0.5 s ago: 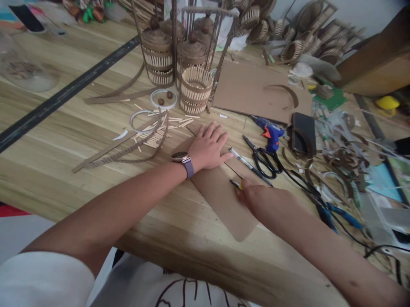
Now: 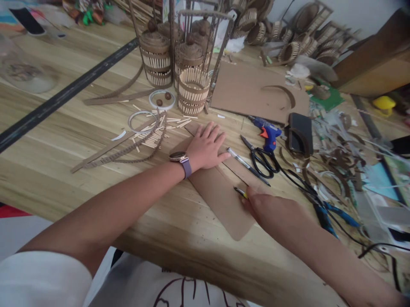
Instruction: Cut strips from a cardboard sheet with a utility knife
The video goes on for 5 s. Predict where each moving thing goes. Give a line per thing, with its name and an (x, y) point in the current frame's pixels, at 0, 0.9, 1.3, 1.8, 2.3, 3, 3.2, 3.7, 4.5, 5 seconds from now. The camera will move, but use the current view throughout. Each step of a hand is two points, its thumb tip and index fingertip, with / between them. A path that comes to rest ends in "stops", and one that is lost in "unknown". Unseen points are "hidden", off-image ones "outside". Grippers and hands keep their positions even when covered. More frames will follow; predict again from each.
yellow and black utility knife: (244, 194) (262, 220) (265, 226) (273, 219) (231, 176) (228, 172) (227, 172) (240, 189) (283, 243) (237, 182)
right hand: (257, 204)/(250, 203) (264, 223)/(269, 228) (271, 234)/(269, 230) (268, 225)/(272, 226) (230, 180)/(234, 182) (227, 177)/(231, 179) (226, 176)/(230, 179) (241, 193)/(245, 194) (282, 245)/(281, 239) (234, 185)/(239, 188)

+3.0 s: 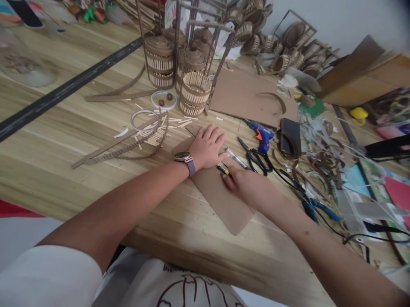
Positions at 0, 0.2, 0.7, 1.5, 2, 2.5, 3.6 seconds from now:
yellow and black utility knife: (226, 171) (225, 171) (237, 187) (275, 237) (234, 180) (225, 172) (260, 179)
right hand: (225, 176)/(229, 178) (224, 175)/(227, 177) (238, 191)/(241, 192) (274, 239)/(274, 234) (232, 183)/(236, 186) (225, 175)/(228, 179) (265, 188)/(264, 172)

